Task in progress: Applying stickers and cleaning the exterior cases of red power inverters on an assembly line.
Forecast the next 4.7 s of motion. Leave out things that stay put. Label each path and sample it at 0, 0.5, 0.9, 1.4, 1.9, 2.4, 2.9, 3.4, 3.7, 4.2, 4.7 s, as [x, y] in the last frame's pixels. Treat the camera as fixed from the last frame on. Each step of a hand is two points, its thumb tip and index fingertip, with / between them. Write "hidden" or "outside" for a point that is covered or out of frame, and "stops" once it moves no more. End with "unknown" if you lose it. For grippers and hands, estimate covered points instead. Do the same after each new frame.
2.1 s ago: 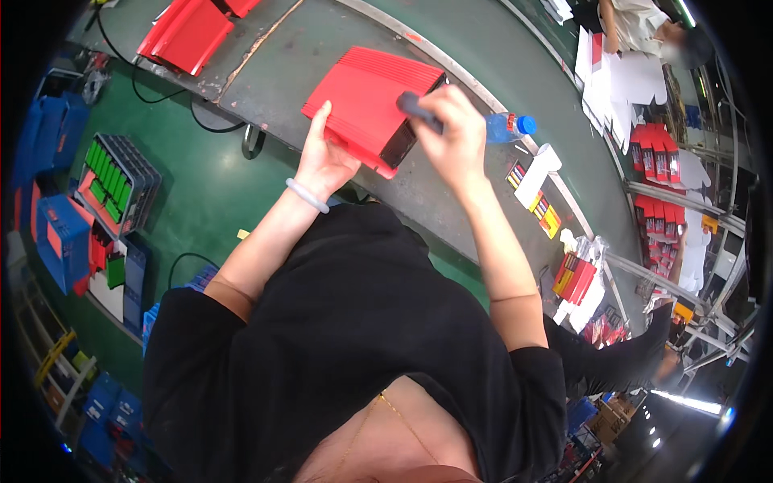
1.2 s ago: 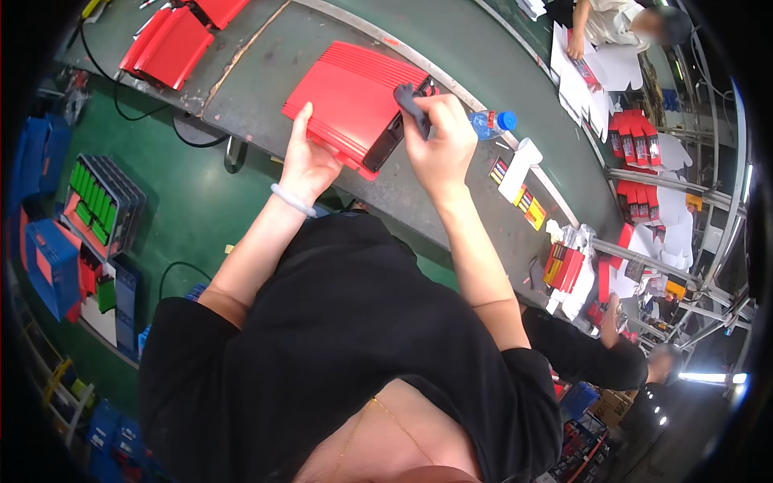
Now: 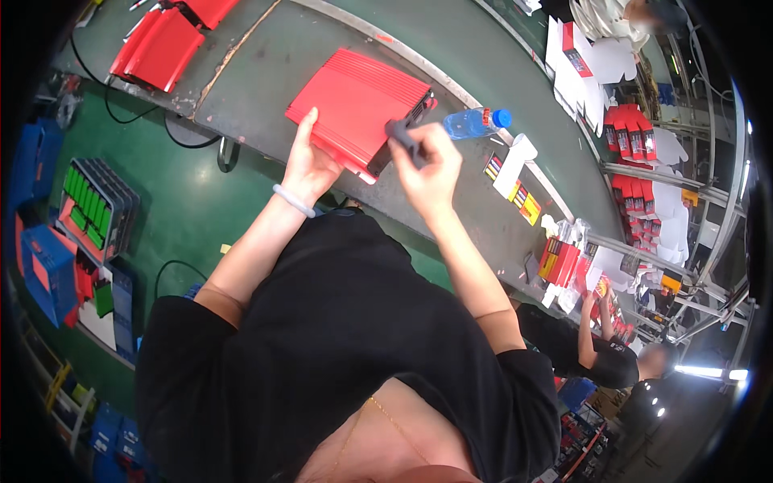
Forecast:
red power inverter: [359, 111] [361, 102] [355, 103] [356, 100] [348, 98] [355, 95] [362, 81] [369, 108] [366, 140] [365, 154] [360, 160]
dark grey cloth: [405, 140] [416, 133] [426, 127] [418, 112] [400, 142] [398, 138] [461, 121] [412, 130] [397, 154] [400, 168] [405, 184]
left hand: [311, 107]/[336, 108] [304, 103]/[332, 99] [297, 102]/[331, 102] [300, 102]/[335, 106] [295, 101]/[328, 104] [299, 96]/[340, 104] [295, 79]/[343, 81] [312, 103]/[350, 113] [312, 133]/[350, 143] [315, 145]/[351, 156] [318, 150]/[350, 163]
right hand: [402, 141]/[412, 140] [397, 133]/[399, 124] [419, 136]/[433, 126] [410, 110]/[420, 110] [406, 144]/[407, 133] [410, 148]/[406, 132] [466, 123]/[461, 106] [411, 137]/[419, 126] [400, 163]/[402, 150] [394, 172]/[400, 164] [406, 187]/[408, 179]

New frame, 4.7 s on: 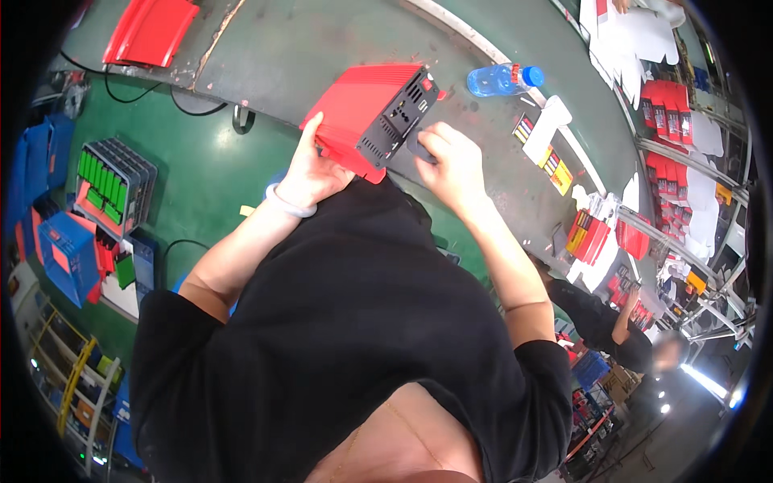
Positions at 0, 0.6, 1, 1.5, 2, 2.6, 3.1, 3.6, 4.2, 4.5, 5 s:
red power inverter: [370, 118] [370, 122] [373, 123] [374, 122] [374, 123] [374, 122] [374, 120] [372, 114] [371, 98] [369, 79] [333, 55]
dark grey cloth: [419, 145] [415, 146] [407, 141] [461, 128] [442, 129] [439, 126] [425, 134] [418, 121] [441, 137] [420, 139] [406, 135]
right hand: [421, 149]/[423, 140] [418, 150]/[417, 141] [414, 147]/[415, 135] [445, 130]/[449, 125] [430, 135]/[438, 122] [427, 132]/[432, 127] [416, 137]/[421, 130] [413, 126]/[415, 116] [432, 134]/[437, 131] [413, 137]/[419, 131] [399, 139]/[410, 130]

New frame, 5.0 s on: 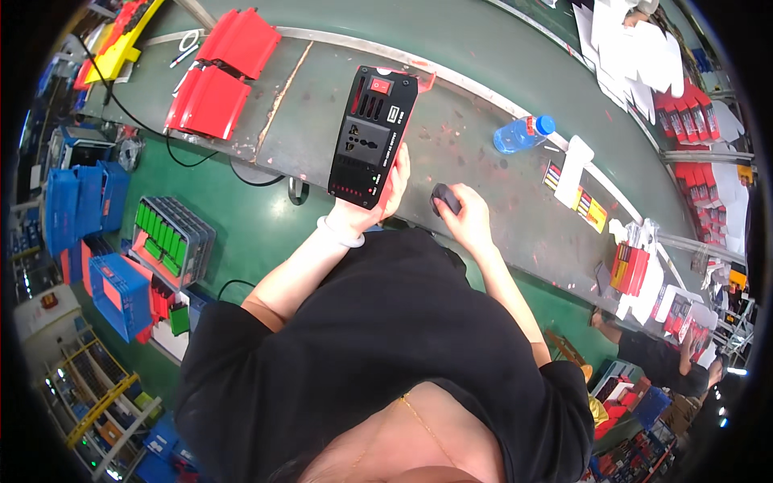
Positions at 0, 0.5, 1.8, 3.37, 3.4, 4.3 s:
red power inverter: [374, 136] [359, 140] [374, 174] [386, 151] [385, 148] [291, 100]
dark grey cloth: [444, 199] [434, 173] hidden hidden hidden hidden
left hand: [367, 150]/[396, 144] [359, 156]/[382, 148] [335, 176]/[366, 168] [389, 213]/[328, 193] [387, 211]/[325, 190] [260, 143]/[227, 115]
right hand: [439, 203]/[447, 194] [426, 178]/[435, 166] [406, 165]/[366, 87] [414, 162]/[390, 144] [411, 161]/[387, 142] [318, 96]/[308, 94]

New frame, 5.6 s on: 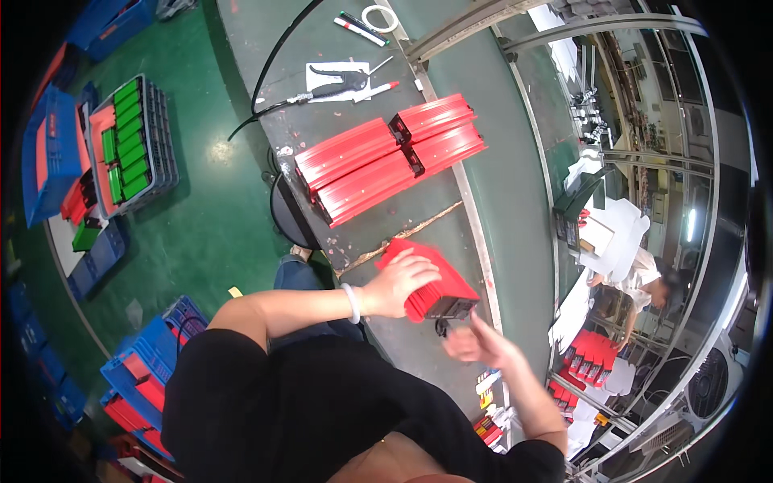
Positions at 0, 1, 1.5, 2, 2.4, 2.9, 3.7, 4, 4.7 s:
red power inverter: [428, 283] [391, 270] [424, 309] [443, 348] [447, 350] [447, 352] [444, 357] stops
white marker with red tip: [376, 91] [432, 257] [461, 368] [469, 418] [469, 421] [468, 420] [463, 421] [472, 425] [467, 419]
left hand: [415, 304]/[437, 279] [375, 293]/[364, 251] [412, 329]/[403, 295] [425, 361]/[427, 334] [427, 359]/[434, 337] [424, 359]/[435, 338] [426, 365]/[433, 344] stops
right hand: [474, 308]/[458, 326] [431, 72]/[429, 60] [422, 345]/[434, 337] [439, 383]/[451, 384] [441, 386]/[453, 386] [441, 386]/[453, 386] [436, 384]/[447, 388] [448, 390]/[458, 389] [436, 386]/[448, 387]

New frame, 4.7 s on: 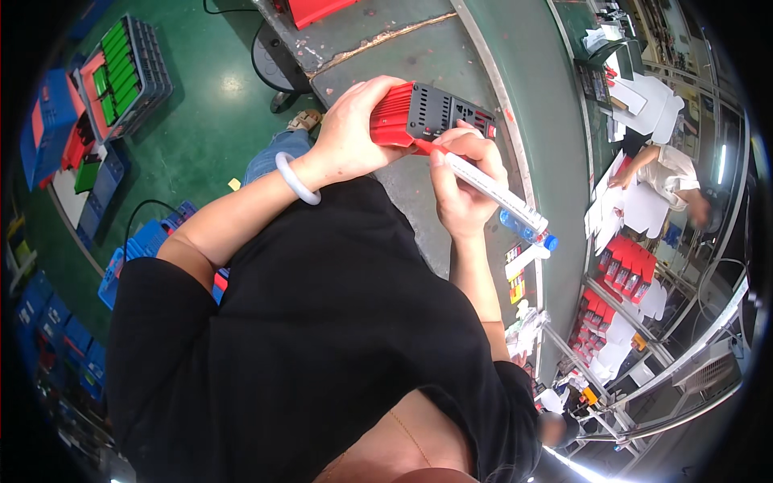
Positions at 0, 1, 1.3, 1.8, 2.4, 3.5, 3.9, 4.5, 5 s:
red power inverter: [431, 117] [429, 117] [431, 118] [429, 118] [431, 116] [426, 122] [425, 113] [423, 98] [419, 98]
white marker with red tip: [484, 185] [497, 186] [479, 189] [480, 189] [493, 197] [526, 201] [609, 244] [473, 179] [463, 180]
left hand: [416, 148]/[410, 91] [411, 148]/[406, 92] [414, 149]/[406, 92] [410, 145]/[405, 89] [410, 147]/[403, 89] [395, 146]/[394, 86] [395, 138]/[389, 75] [394, 118]/[397, 66] [395, 117]/[397, 67]
right hand: [426, 153]/[446, 153] [450, 149]/[467, 150] [421, 154]/[444, 154] [426, 153]/[446, 155] [447, 158]/[467, 162] [491, 166]/[498, 174] [591, 200]/[591, 203] [409, 145]/[428, 139] [403, 148]/[421, 144]

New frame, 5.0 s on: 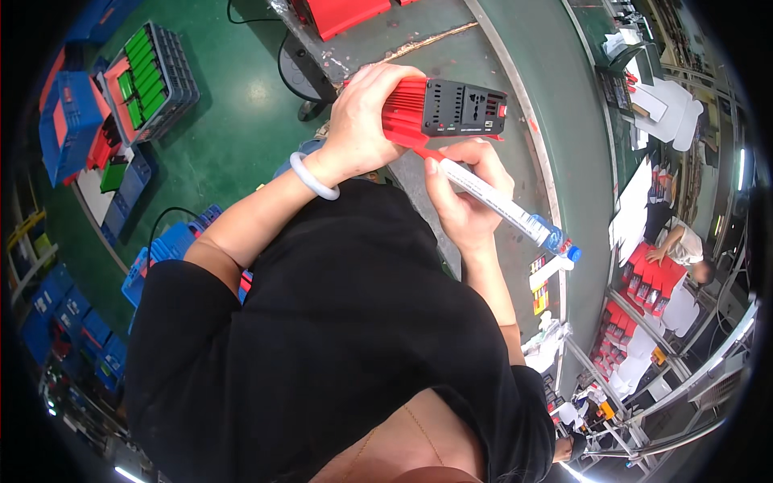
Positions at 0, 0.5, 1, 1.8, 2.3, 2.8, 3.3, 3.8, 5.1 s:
red power inverter: [443, 111] [413, 103] [368, 77] [377, 70] [430, 114] [448, 189] [448, 227] hidden [447, 234]
dark grey cloth: [482, 170] [482, 170] [482, 170] [482, 170] [482, 170] [516, 203] [492, 239] [480, 242] [489, 235]
white marker with red tip: [486, 193] [528, 124] [448, 61] [437, 38] stops
left hand: [420, 129]/[421, 81] [383, 126]/[381, 70] [353, 116]/[347, 64] [356, 101]/[358, 48] [397, 135]/[420, 85] [418, 195]/[447, 145] [421, 234]/[457, 189] unknown
right hand: [428, 161]/[446, 157] [510, 106]/[517, 102] [460, 60]/[459, 50] [478, 64]/[480, 62] [476, 185]/[501, 187] [520, 202]/[524, 198] [480, 236]/[492, 226] [480, 256]/[482, 236] [481, 250]/[489, 245]

